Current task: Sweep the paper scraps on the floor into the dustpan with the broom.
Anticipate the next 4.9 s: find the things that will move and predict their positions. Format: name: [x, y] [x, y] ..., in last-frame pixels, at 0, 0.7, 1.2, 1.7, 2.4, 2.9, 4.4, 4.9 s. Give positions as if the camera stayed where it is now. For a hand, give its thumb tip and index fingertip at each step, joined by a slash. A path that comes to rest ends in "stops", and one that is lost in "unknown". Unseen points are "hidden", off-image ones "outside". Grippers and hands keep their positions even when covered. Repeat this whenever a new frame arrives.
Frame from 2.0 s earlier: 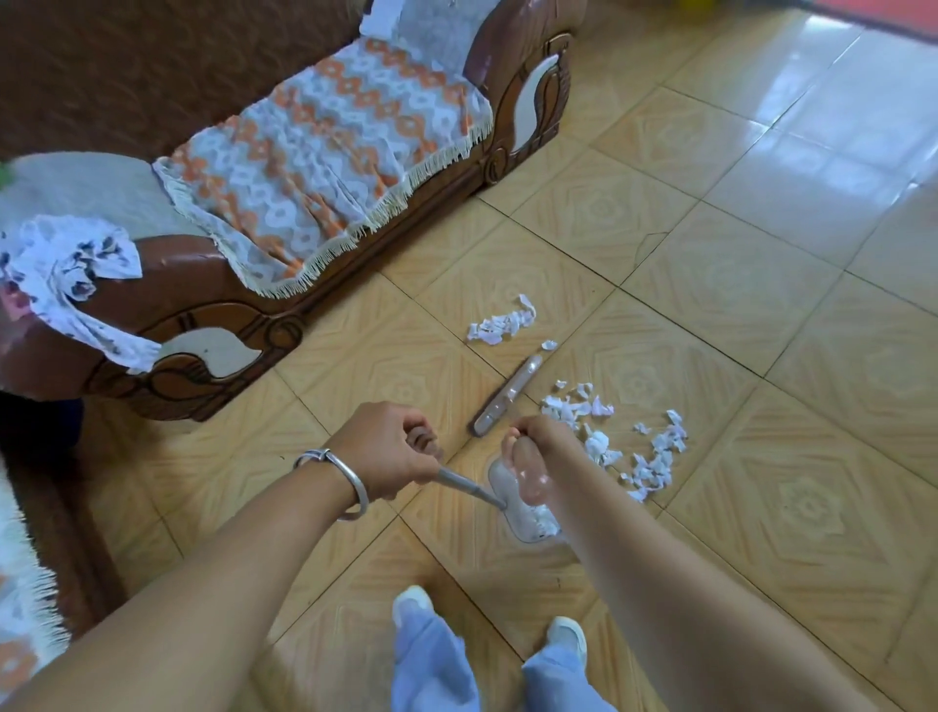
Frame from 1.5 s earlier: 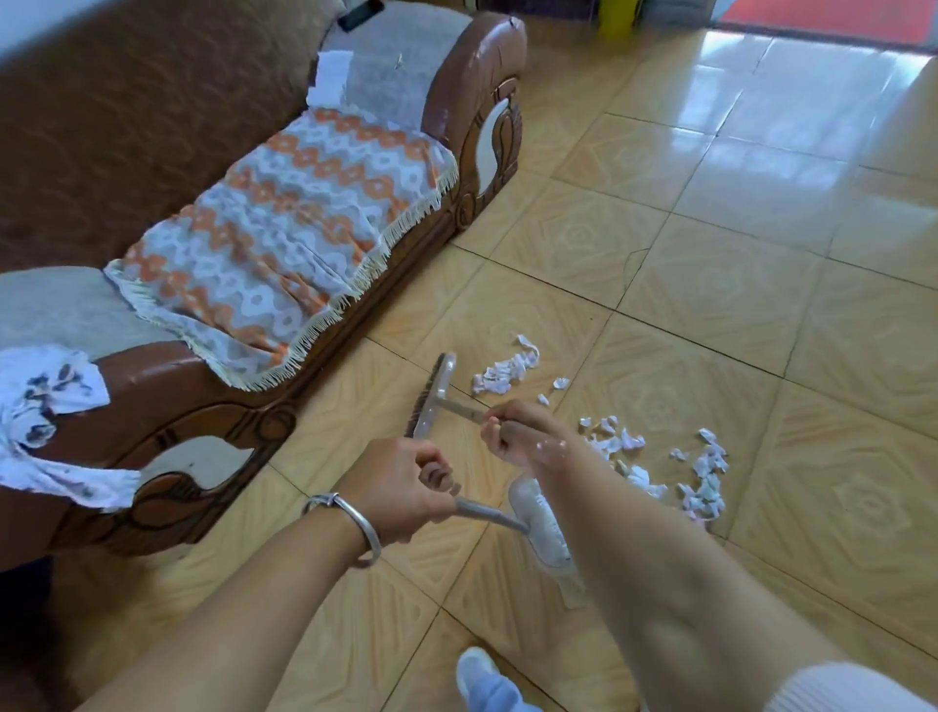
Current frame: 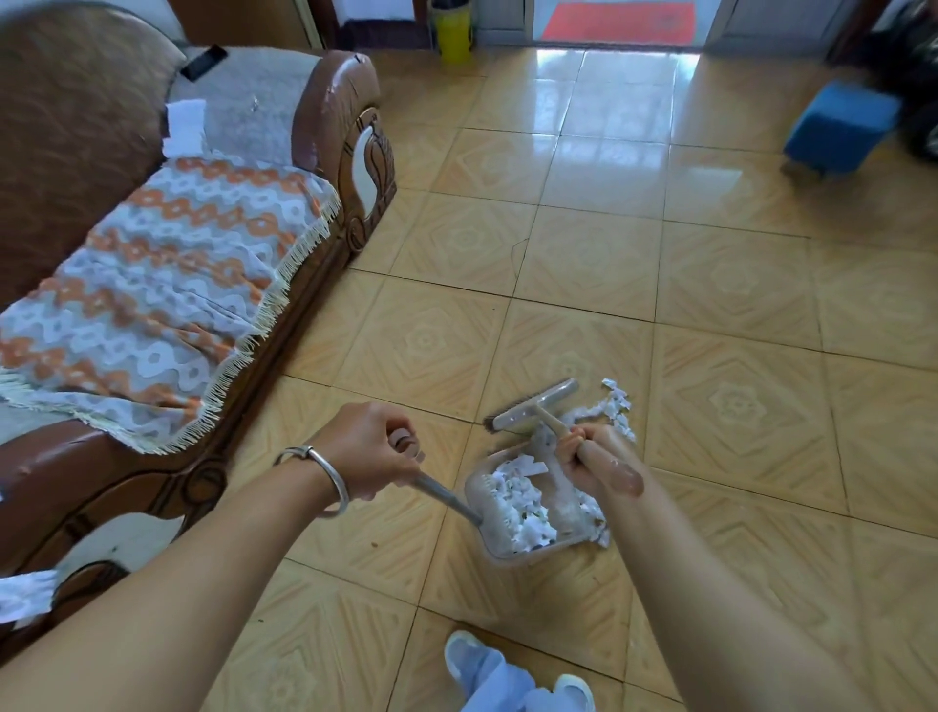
long-handled broom: [551, 420] [613, 483] [559, 520] [596, 502] [685, 384] [682, 375] [582, 482] [634, 498]
translucent long-handled dustpan: [513, 509] [590, 657] outside [416, 630] [537, 439] [573, 406] [534, 458] [518, 461]
white paper scraps: [586, 433] [586, 433] [586, 433] [586, 433] [586, 433] [586, 433] [572, 470] [535, 479]
left hand: [411, 469]/[417, 463] [426, 581]/[436, 586] [271, 654]/[281, 654] [303, 555]/[310, 559] [453, 392]/[459, 393] [517, 357]/[515, 360] [495, 372]/[493, 379] [462, 364]/[456, 367]
right hand: [571, 438]/[576, 434] [642, 493]/[660, 503] [585, 541]/[594, 557] [610, 543]/[617, 544] [685, 429]/[684, 430] [695, 410]/[701, 411] [582, 558]/[579, 554] [633, 551]/[634, 550]

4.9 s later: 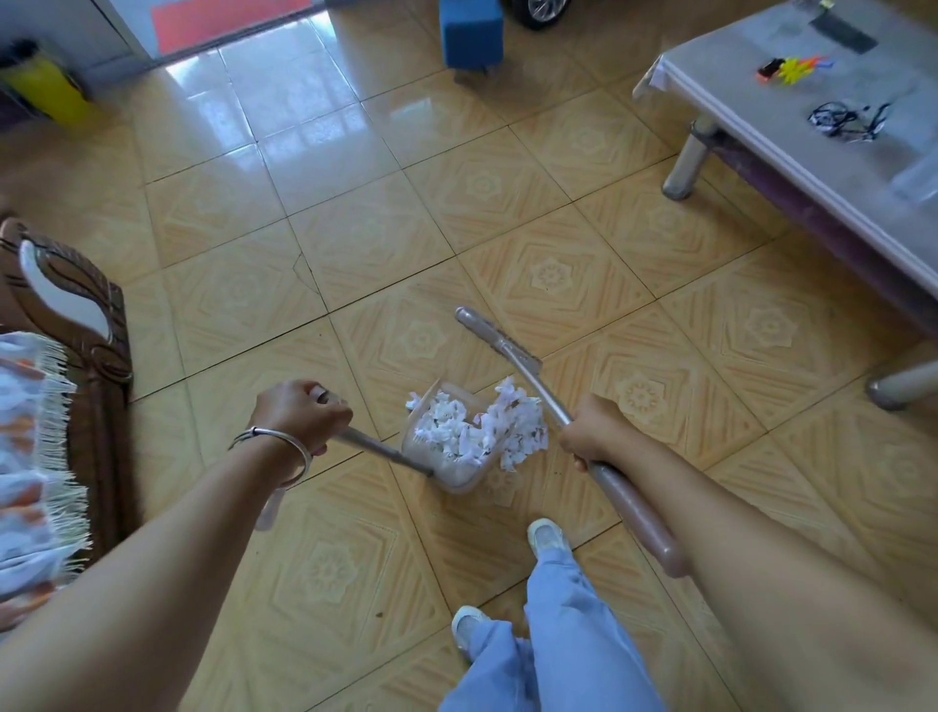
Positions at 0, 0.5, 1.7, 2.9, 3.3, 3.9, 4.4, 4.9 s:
long-handled broom: [547, 398] [561, 410] [582, 438] [491, 525] [465, 501] [428, 434] [412, 441] [407, 502]
translucent long-handled dustpan: [448, 445] [429, 492] [552, 474] [445, 538] [413, 549] [372, 512] [371, 478] [369, 513]
white paper scraps: [484, 427] [484, 427] [594, 453] [449, 629] [400, 575] [356, 507] [353, 466] [348, 517]
left hand: [339, 407]/[335, 413] [304, 444]/[308, 446] [467, 440]/[460, 444] [348, 526]/[351, 531] [297, 560]/[299, 558] [279, 502]/[274, 500] [278, 445]/[275, 443] [276, 488]/[274, 491]
right hand: [573, 435]/[572, 433] [587, 448]/[589, 448] [591, 474]/[595, 461] [505, 576]/[522, 551] [499, 542]/[501, 544] [444, 471]/[460, 453] [421, 468]/[431, 446] [439, 530]/[441, 524]

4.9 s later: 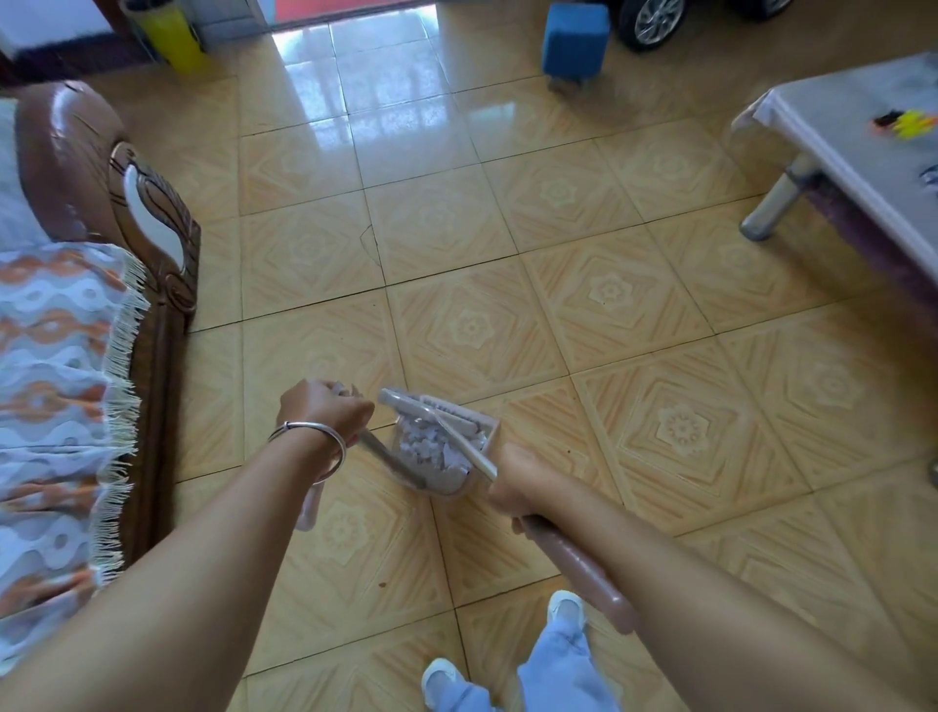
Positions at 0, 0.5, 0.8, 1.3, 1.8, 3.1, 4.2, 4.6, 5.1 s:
long-handled broom: [472, 454] [474, 463] [477, 444] [431, 375] [451, 258] [378, 433] [324, 497] [320, 489] [324, 441]
translucent long-handled dustpan: [437, 455] [406, 481] [393, 466] [348, 448] [343, 336] [251, 519] [258, 528] [258, 512] [252, 473]
white paper scraps: [435, 442] [411, 461] [398, 447] [353, 426] [347, 318] [259, 503] [265, 514] [266, 492] [259, 453]
left hand: [354, 411]/[355, 411] [323, 456]/[321, 461] [302, 456]/[299, 458] [240, 425]/[235, 431] [230, 318]/[216, 319] [126, 519]/[125, 516] [184, 491]/[171, 499] [168, 497]/[156, 504] [155, 467]/[158, 473]
right hand: [500, 487]/[501, 483] [509, 496]/[511, 502] [506, 487]/[509, 486] [469, 418]/[473, 416] [477, 291]/[472, 290] [390, 469]/[407, 450] [355, 536]/[362, 534] [371, 528]/[361, 536] [371, 469]/[360, 482]

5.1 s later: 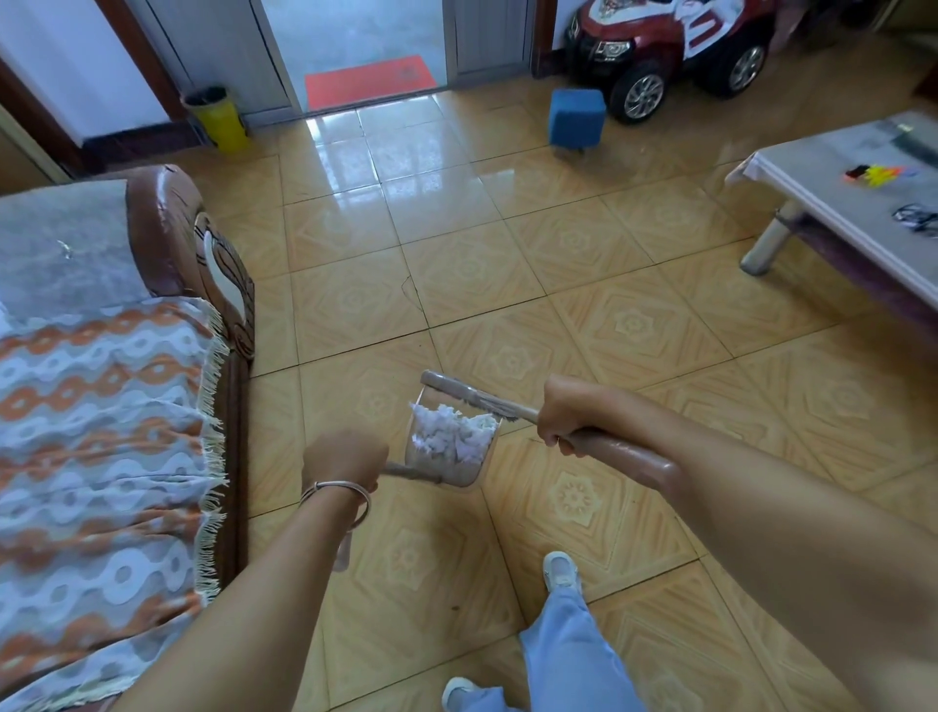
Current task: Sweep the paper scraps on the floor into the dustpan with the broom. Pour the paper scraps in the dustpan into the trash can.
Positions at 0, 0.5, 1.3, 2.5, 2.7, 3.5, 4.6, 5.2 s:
long-handled broom: [522, 413] [511, 361] [498, 245] [360, 138] [347, 112] [289, 63] hidden outside
translucent long-handled dustpan: [447, 449] [428, 400] [438, 246] [303, 92] [295, 68] [243, 7] hidden outside
white paper scraps: [451, 433] [430, 385] [439, 234] [304, 83] [296, 60] [244, 1] hidden outside
left hand: [377, 445]/[377, 451] [359, 391]/[360, 397] [367, 240]/[370, 247] [256, 79]/[257, 76] [249, 58]/[249, 53] outside unknown
right hand: [556, 434]/[561, 438] [535, 379]/[536, 375] [512, 247]/[505, 240] [372, 128]/[369, 122] [364, 97]/[354, 97] [302, 52]/[292, 51] unknown

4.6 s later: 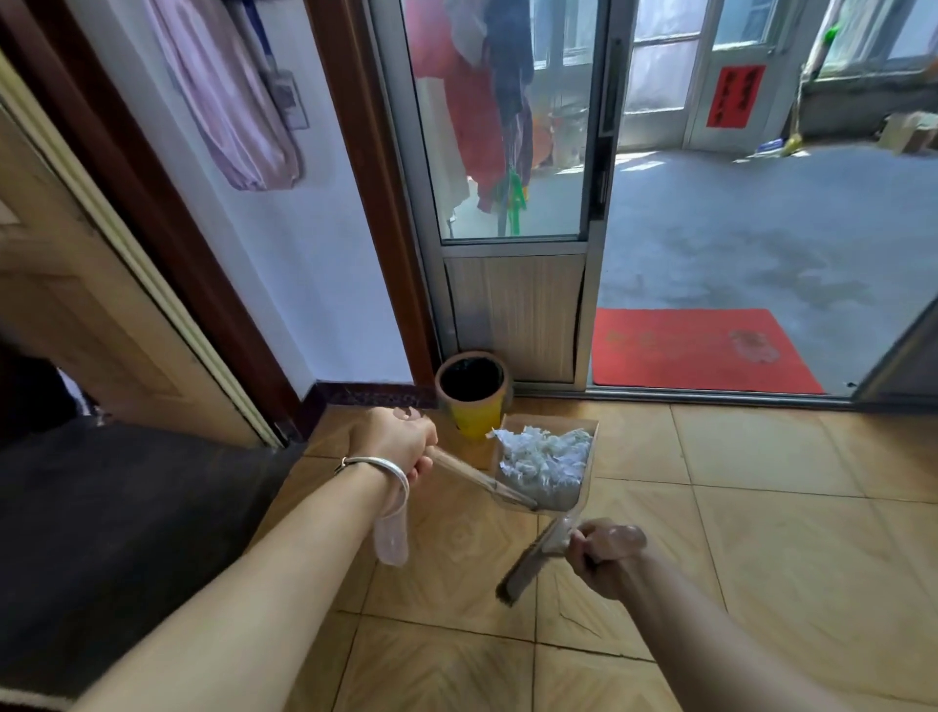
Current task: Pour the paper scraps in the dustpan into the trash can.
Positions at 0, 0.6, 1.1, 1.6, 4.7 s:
long-handled broom: hidden [471, 405] [415, 370] [369, 342] [310, 308]
translucent long-handled dustpan: hidden [455, 323] [388, 295] [353, 282] [299, 252]
white paper scraps: hidden [501, 377] [478, 360] [472, 358] [438, 353]

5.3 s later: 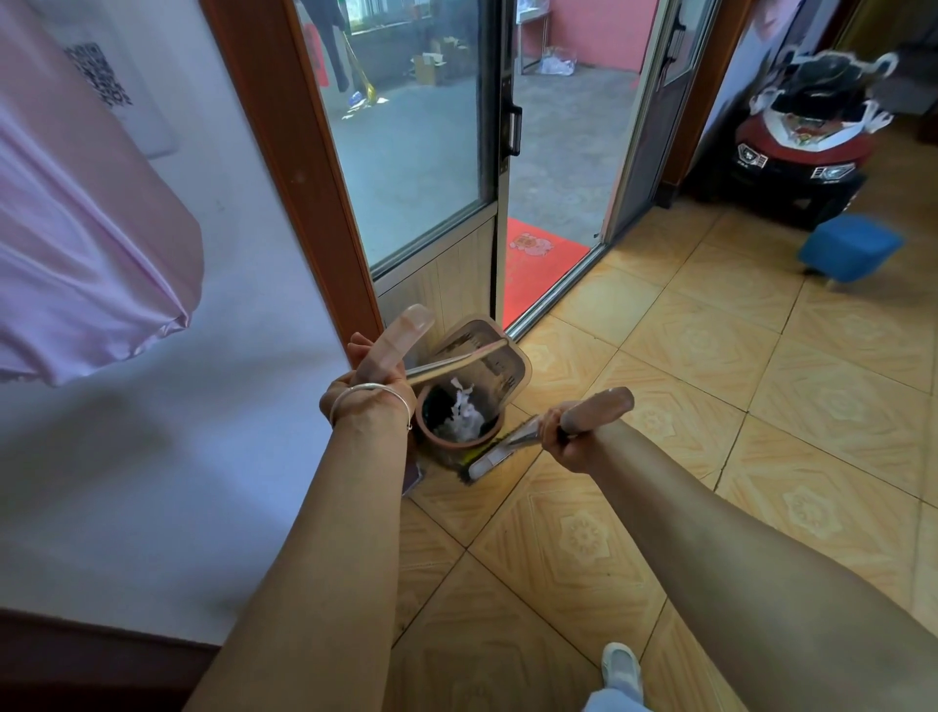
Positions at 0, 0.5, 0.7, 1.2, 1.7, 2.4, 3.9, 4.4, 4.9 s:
long-handled broom: [525, 439] [525, 451] [527, 457] [556, 455] [634, 465] [624, 483] [486, 490] [502, 486] [519, 481]
translucent long-handled dustpan: [472, 367] [471, 373] [472, 375] [498, 381] [596, 387] [590, 392] [418, 385] [440, 375] [469, 362]
left hand: [349, 365]/[358, 355] [346, 363]/[358, 353] [349, 364]/[359, 351] [443, 294]/[441, 282] [565, 268]/[558, 266] [549, 298]/[545, 300] [317, 420]/[312, 411] unknown
right hand: [552, 400]/[540, 414] [548, 410]/[543, 423] [549, 413]/[547, 425] [587, 427]/[586, 423] [666, 461]/[665, 454] [645, 467]/[642, 457] [522, 463]/[513, 461] unknown

